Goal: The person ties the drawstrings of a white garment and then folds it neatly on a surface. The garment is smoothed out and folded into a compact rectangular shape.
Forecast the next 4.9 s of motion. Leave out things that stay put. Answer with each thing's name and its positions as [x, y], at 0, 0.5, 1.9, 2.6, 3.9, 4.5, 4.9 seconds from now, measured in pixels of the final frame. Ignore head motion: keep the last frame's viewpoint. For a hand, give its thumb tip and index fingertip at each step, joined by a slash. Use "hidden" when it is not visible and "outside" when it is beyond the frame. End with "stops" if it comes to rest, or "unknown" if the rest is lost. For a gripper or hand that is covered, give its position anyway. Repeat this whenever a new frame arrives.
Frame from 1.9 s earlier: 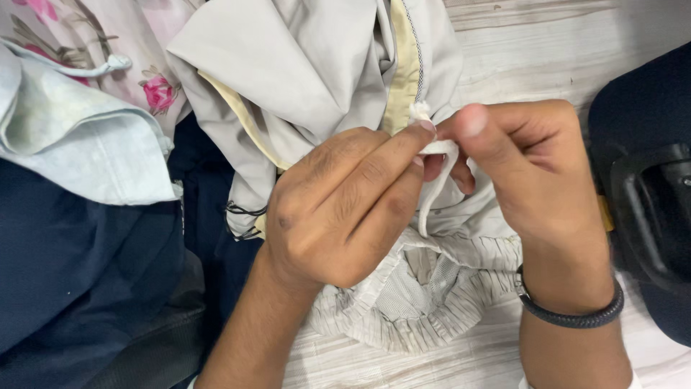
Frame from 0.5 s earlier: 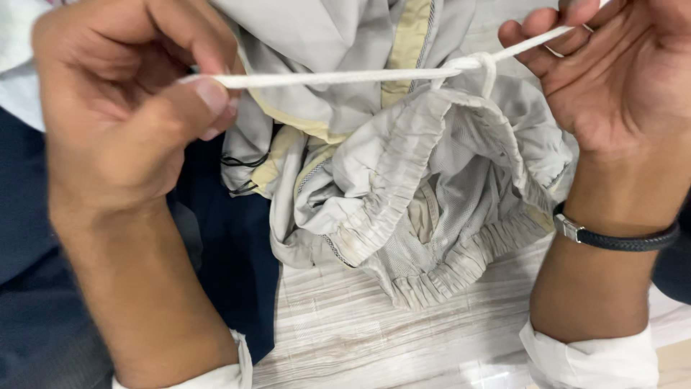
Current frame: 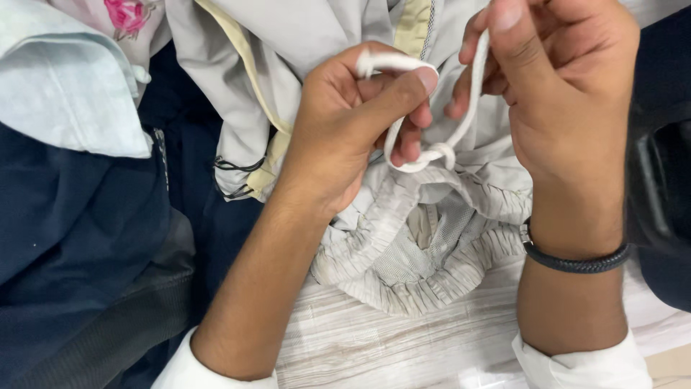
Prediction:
off-white drawstring pants with yellow stripes: [373, 173] [374, 167] [378, 159] [375, 151] [385, 160] [373, 146] [397, 151]
left hand: [418, 80]/[417, 88] [425, 85]/[433, 74] [409, 77]/[403, 65] [399, 87]/[410, 78] [413, 107]/[422, 120] [395, 61]/[407, 57] [421, 88]/[397, 82]
right hand: [509, 27]/[488, 47] [413, 42]/[423, 24] [417, 71]/[425, 70] [458, 30]/[454, 43] [407, 83]/[415, 66] [415, 92]/[422, 72] [420, 97]/[419, 45]

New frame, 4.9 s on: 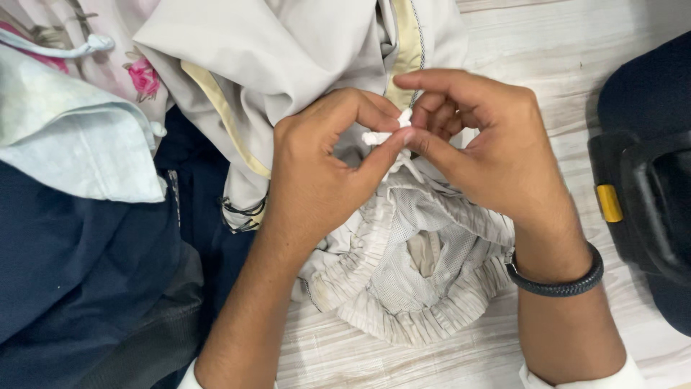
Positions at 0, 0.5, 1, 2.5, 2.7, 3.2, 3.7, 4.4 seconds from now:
off-white drawstring pants with yellow stripes: [383, 189] [385, 188] [377, 188] [369, 184] [368, 186] [366, 186] [383, 190] [371, 196]
left hand: [405, 131]/[381, 126] [398, 126]/[395, 138] [409, 159]/[401, 139] [397, 127]/[420, 124] [401, 123]/[421, 128] [395, 113]/[385, 105] [408, 129]/[391, 130] [406, 173]/[391, 161]
right hand: [405, 137]/[403, 91] [421, 131]/[419, 113] [433, 90]/[435, 93] [404, 127]/[413, 111] [399, 132]/[414, 115] [402, 135]/[409, 121] [406, 126]/[409, 117] [433, 101]/[433, 103]

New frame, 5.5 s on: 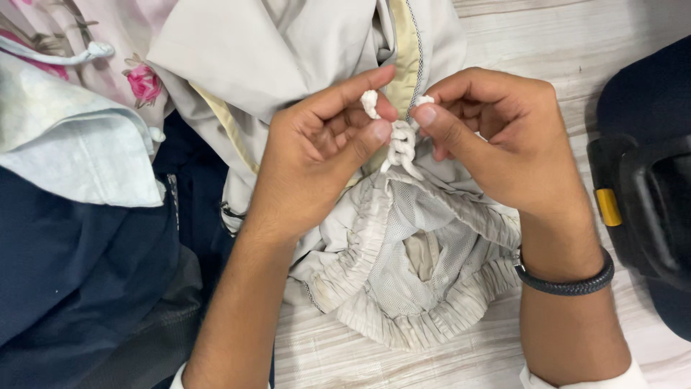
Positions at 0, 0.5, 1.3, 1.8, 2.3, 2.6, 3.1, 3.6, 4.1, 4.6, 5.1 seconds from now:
off-white drawstring pants with yellow stripes: [367, 178] [366, 183] [357, 180] [360, 178] [361, 176] [362, 176] [369, 193] [359, 181] [368, 184] [377, 185] [375, 191]
left hand: [387, 124]/[390, 76] [391, 131]/[382, 95] [355, 100]/[369, 84] [354, 99]/[355, 81] [377, 107]/[367, 68] [379, 110]/[375, 107] [396, 132]/[405, 117] [375, 117]/[375, 110] [384, 123]/[386, 112] [390, 120]/[391, 107] [395, 142]/[387, 129]
right hand: [420, 115]/[420, 111] [420, 109]/[420, 104] [415, 114]/[418, 115] [435, 95]/[437, 99] [419, 109]/[420, 100] [414, 131]/[413, 114] [406, 115]/[422, 95] [379, 132]/[387, 120] [381, 141]/[391, 107] [390, 123]/[403, 120] [391, 130]/[384, 122]

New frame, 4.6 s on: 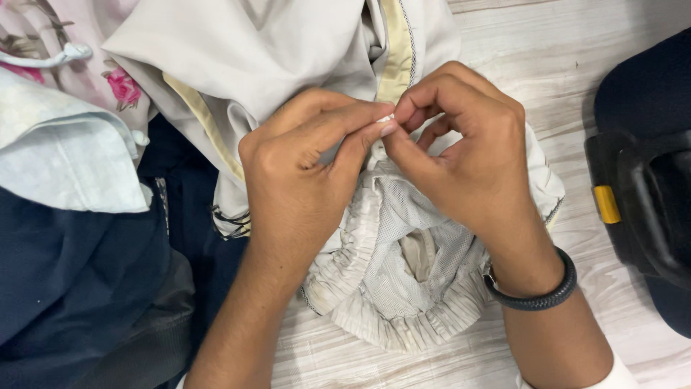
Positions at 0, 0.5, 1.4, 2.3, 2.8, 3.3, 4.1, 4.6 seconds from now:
off-white drawstring pants with yellow stripes: [373, 184] [370, 190] [372, 195] [377, 184] [369, 233] [379, 243] [395, 270] [413, 305]
left hand: [385, 118]/[386, 104] [390, 140]/[382, 126] [399, 160]/[384, 152] [314, 231]/[328, 196] outside/[280, 359] [340, 292]/[350, 270] [324, 276]/[334, 266] [294, 236]/[311, 223]
right hand: [385, 121]/[399, 118] [386, 128]/[379, 120] [419, 108]/[419, 113] [511, 201]/[498, 195] [540, 362]/[501, 309] [488, 289]/[480, 266] [448, 316]/[439, 271] [482, 334]/[561, 322]

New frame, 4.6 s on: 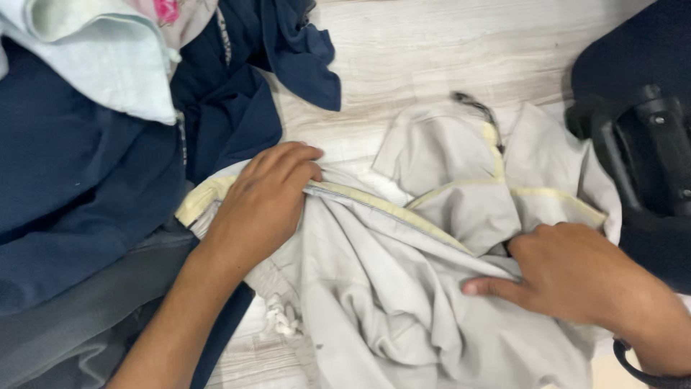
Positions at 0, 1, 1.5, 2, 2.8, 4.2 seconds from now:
off-white drawstring pants with yellow stripes: [410, 259] [341, 222] [302, 220] [341, 232] [350, 179] [338, 204]
left hand: [297, 190]/[314, 177] [98, 152]/[97, 156] [439, 269]/[427, 207] [356, 326]/[332, 316] [218, 117]/[231, 122] [116, 180]/[81, 194]
right hand: [474, 290]/[548, 279] [572, 92]/[577, 75] [491, 70]/[477, 94] [483, 101]/[491, 101] [599, 74]/[605, 66] [634, 49]/[632, 42]

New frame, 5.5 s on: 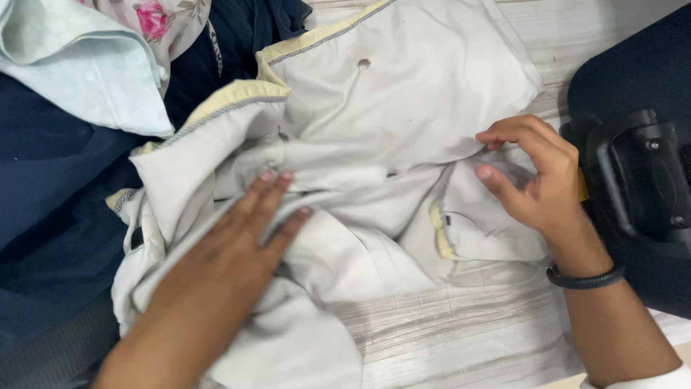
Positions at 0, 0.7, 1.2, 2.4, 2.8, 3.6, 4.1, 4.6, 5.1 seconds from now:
off-white drawstring pants with yellow stripes: [335, 189] [323, 194] [327, 196] [334, 209] [321, 207] [344, 198] [358, 209] [360, 192] [349, 204]
left hand: [242, 263]/[301, 208] [293, 284]/[308, 265] [271, 270]/[268, 252] [331, 283]/[326, 245] [281, 277]/[259, 222] [341, 265]/[336, 218] [302, 295]/[288, 232] [368, 260]/[339, 238] [373, 286]/[392, 266]
right hand: [470, 165]/[484, 137] [554, 133]/[567, 99] [461, 180]/[487, 114] [491, 209]/[504, 202] [502, 213]/[517, 204] [433, 229]/[442, 180] [423, 259]/[414, 231] [493, 234]/[493, 219] [398, 189]/[403, 132]

